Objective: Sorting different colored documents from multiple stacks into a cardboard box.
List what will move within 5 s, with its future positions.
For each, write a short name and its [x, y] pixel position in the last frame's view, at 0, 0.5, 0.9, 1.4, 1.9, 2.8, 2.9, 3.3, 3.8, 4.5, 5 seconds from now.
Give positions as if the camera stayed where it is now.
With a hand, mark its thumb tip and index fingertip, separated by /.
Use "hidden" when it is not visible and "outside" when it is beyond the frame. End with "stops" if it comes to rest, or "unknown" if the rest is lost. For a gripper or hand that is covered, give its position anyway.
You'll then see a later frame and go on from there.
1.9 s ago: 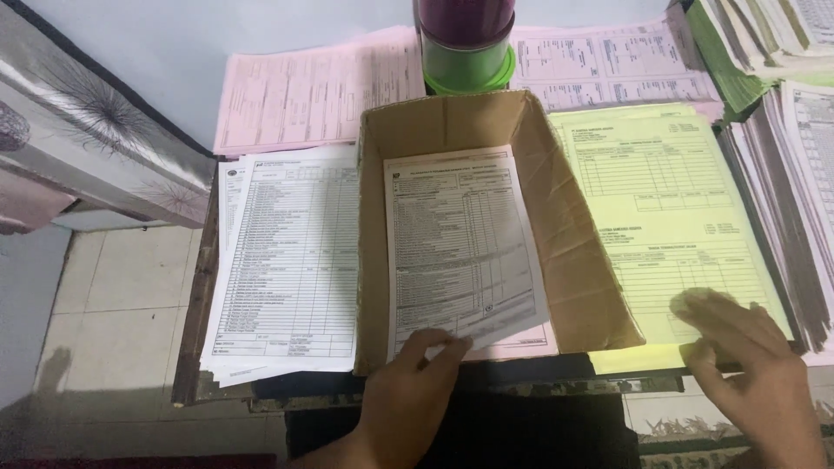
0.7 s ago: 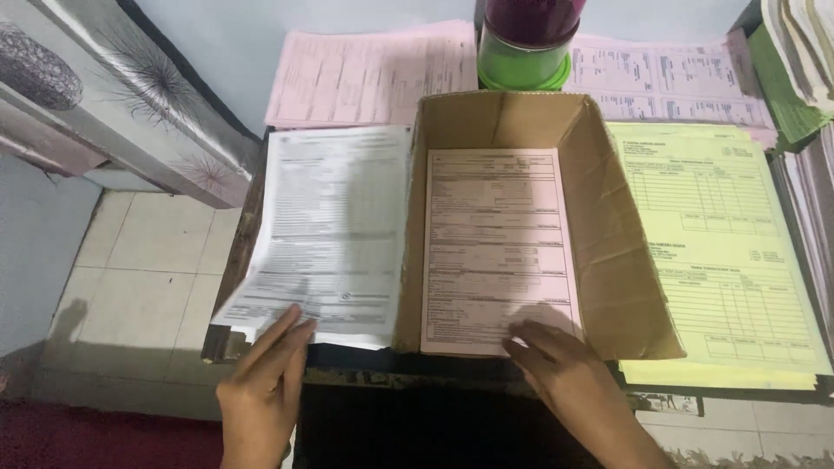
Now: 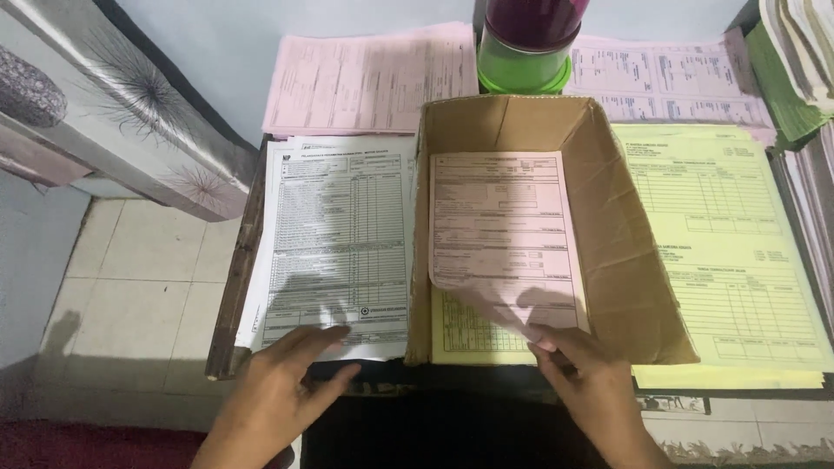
pink printed form: [503, 241] [488, 225] [460, 207] [387, 62] [379, 67] [388, 81] stops
yellow table form: [472, 334] [472, 334] [472, 334] [472, 334] [472, 334] [506, 237] [507, 240] [523, 274] [683, 266] [707, 239] [709, 237]
white grid form: hidden hidden hidden hidden hidden hidden hidden [465, 294] [511, 252] [524, 251] [528, 247]
left hand: [355, 371]/[350, 333] [489, 386]/[477, 283] [382, 225]/[383, 235] [293, 45]/[295, 38] [305, 34]/[301, 16] [358, 220]/[356, 177] [368, 282]/[366, 243] [527, 429]/[544, 409] [506, 370]/[525, 341] [513, 357]/[528, 341] [503, 351]/[515, 330]
right hand: [539, 354]/[531, 328] [496, 363]/[510, 382] [444, 343]/[432, 325] [514, 339]/[500, 309] [615, 372]/[617, 343] [530, 382]/[522, 325] [529, 399]/[528, 328] [576, 378]/[565, 359] [827, 367]/[820, 342] [758, 353]/[739, 316] [743, 362]/[739, 328]

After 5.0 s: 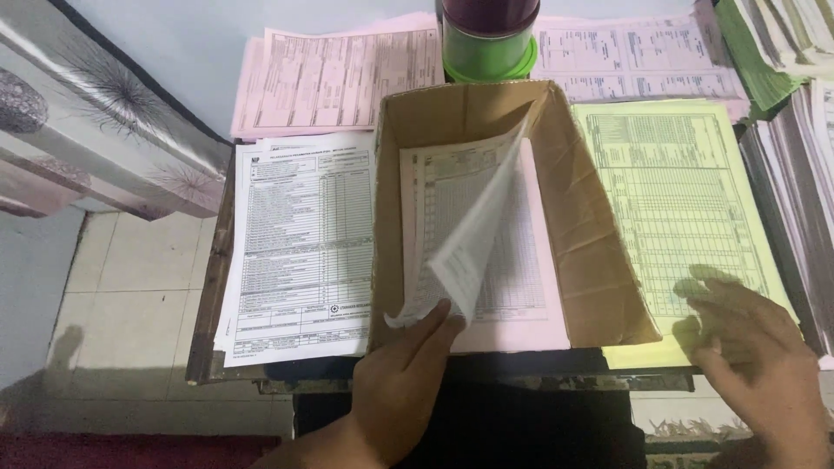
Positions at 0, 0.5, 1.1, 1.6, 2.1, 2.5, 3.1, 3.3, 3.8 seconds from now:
white grid form: [469, 234] [364, 253] [252, 257] [293, 261] [257, 257] [285, 252] [287, 245] stops
pink grid form: [519, 280] [519, 280] [519, 280] [425, 252] [433, 250] [448, 240] [381, 221] [377, 208] [349, 92]
left hand: [448, 340]/[453, 318] [316, 381]/[315, 349] [156, 361]/[146, 354] [253, 357]/[245, 350] [278, 361]/[273, 359] [311, 353]/[303, 334] [421, 391]/[381, 269] [372, 316]/[377, 274] [247, 85]/[258, 72]
right hand: [696, 338]/[691, 304] [650, 375]/[646, 357] [491, 373]/[489, 366] [474, 370]/[457, 342] [489, 360]/[473, 340] [516, 347]/[505, 332] [421, 391]/[412, 373] [390, 371]/[361, 353] [460, 370]/[442, 354]

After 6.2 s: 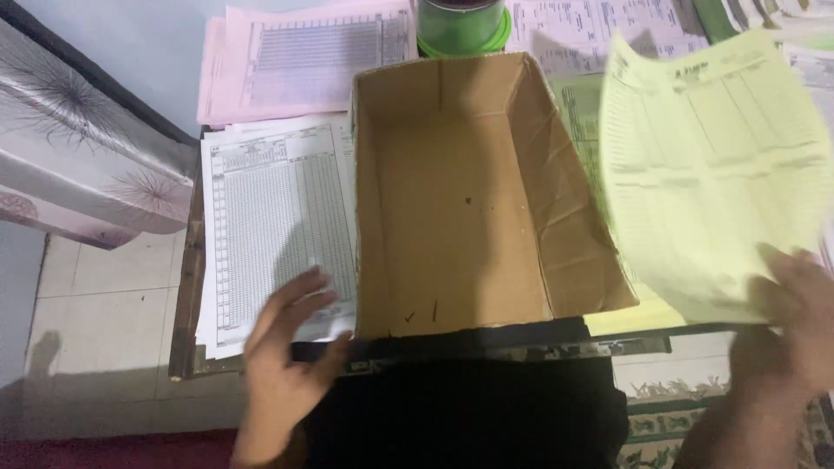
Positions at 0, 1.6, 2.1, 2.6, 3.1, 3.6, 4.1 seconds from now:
pink grid form: [323, 60] [290, 51] [303, 50] [316, 57] [323, 69] stops
yellow receipt sheet: [710, 176] [649, 192] stops
left hand: [347, 329]/[332, 294] [192, 76]/[171, 89] [213, 88]/[195, 78] [234, 83]/[176, 72] [395, 173]/[385, 122] [510, 404]/[517, 369] [410, 323]/[363, 300]

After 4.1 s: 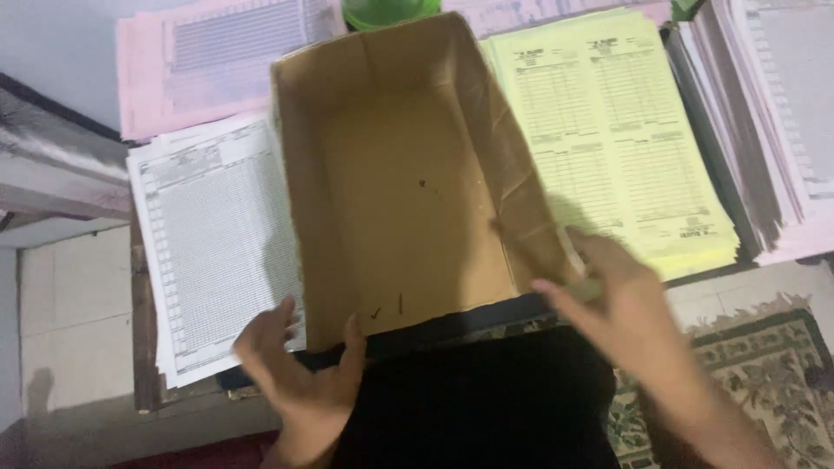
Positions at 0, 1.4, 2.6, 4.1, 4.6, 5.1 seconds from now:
yellow receipt sheet: [602, 143] [602, 143] [602, 143] [624, 121] [642, 97] [426, 255]
stack of yellow forms: [605, 151] [605, 151] [611, 153] [627, 126] [626, 27] [430, 170]
cardboard box: [410, 182] [390, 180] [403, 187] [372, 341] stops
left hand: [349, 320]/[288, 304] [443, 321]/[444, 299] [434, 313]/[435, 300] [433, 324]/[435, 305] [336, 280]/[314, 205] [284, 171]/[248, 95]
right hand: [543, 280]/[554, 235] [511, 287]/[513, 232] [649, 163]/[690, 133] [690, 138]/[687, 114] [791, 0]/outside [598, 136]/[586, 171]

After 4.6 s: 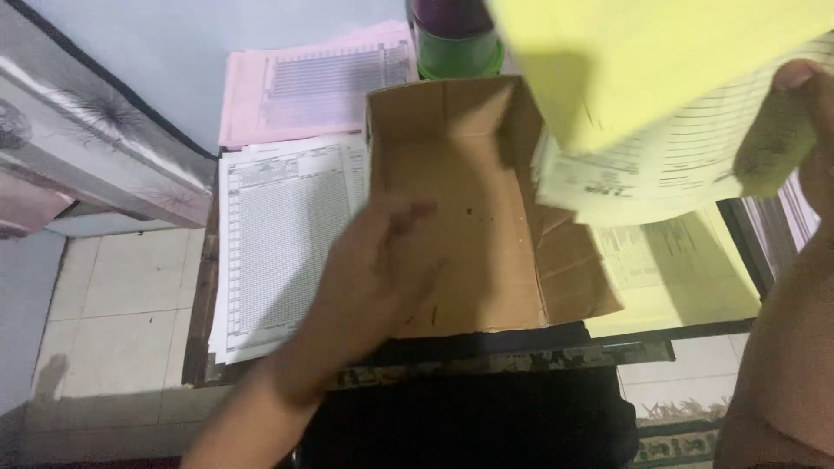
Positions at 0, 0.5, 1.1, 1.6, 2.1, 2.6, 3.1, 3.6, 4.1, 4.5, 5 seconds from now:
yellow receipt sheet: [678, 163] [484, 272] [485, 166] [501, 166] [495, 162] [499, 178] [483, 154] [483, 153] [481, 160] [490, 160] [523, 112]
stack of yellow forms: [665, 104] [496, 200] [485, 165] [501, 158] [495, 155] [499, 170] [483, 150] [483, 146] [484, 152] [492, 152] [523, 111]
left hand: [441, 256]/[424, 200] [417, 167]/[391, 113] [409, 156]/[390, 119] [387, 147]/[351, 108] [389, 157]/[362, 109] [397, 153]/[372, 110] [405, 153]/[379, 108] [403, 173]/[370, 130] [393, 154]/[381, 117] [407, 191]/[394, 147] [371, 165]/[357, 128]
right hand: [813, 95]/[812, 94] [666, 163]/[652, 192] [557, 186]/[557, 120] [584, 153]/[643, 76] [576, 150]/[596, 104] [587, 144]/[645, 112] [547, 160]/[555, 98] [559, 159]/[577, 108] [559, 151]/[559, 99] [568, 149]/[566, 115] [608, 158]/[642, 146]

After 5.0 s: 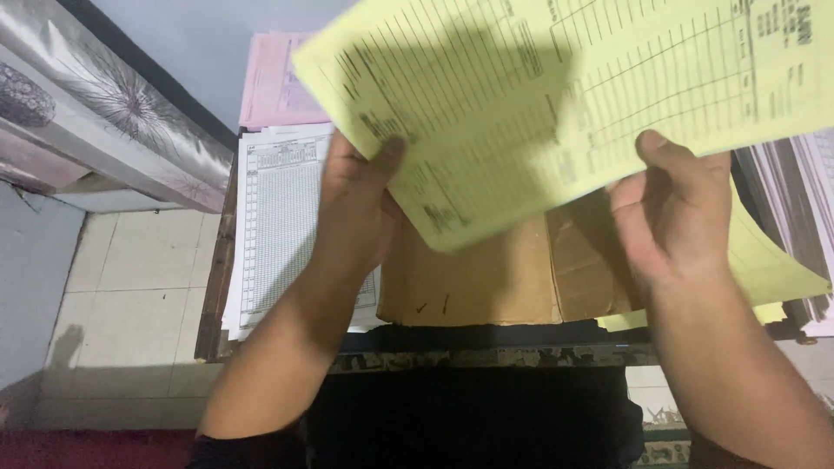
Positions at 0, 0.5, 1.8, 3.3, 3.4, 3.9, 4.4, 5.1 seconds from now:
yellow receipt sheet: [554, 91] [564, 127] [510, 224] [528, 162] [531, 151] [529, 149] [560, 155] [557, 306]
stack of yellow forms: [554, 91] [564, 127] [510, 224] [530, 157] [531, 147] [532, 146] [560, 155] [557, 306]
left hand: [399, 138]/[386, 101] [392, 181]/[375, 157] [327, 139]/[364, 128] [446, 206]/[409, 171] [444, 203]/[416, 173] [442, 215]/[425, 182] [426, 242]/[428, 208] [434, 210]/[457, 199]
right hand: [638, 141]/[675, 129] [636, 194]/[637, 168] [627, 236]/[617, 215] [585, 209]/[608, 180] [579, 206]/[597, 199] [567, 214]/[568, 189] [585, 239]/[593, 198] [672, 288]/[632, 268]

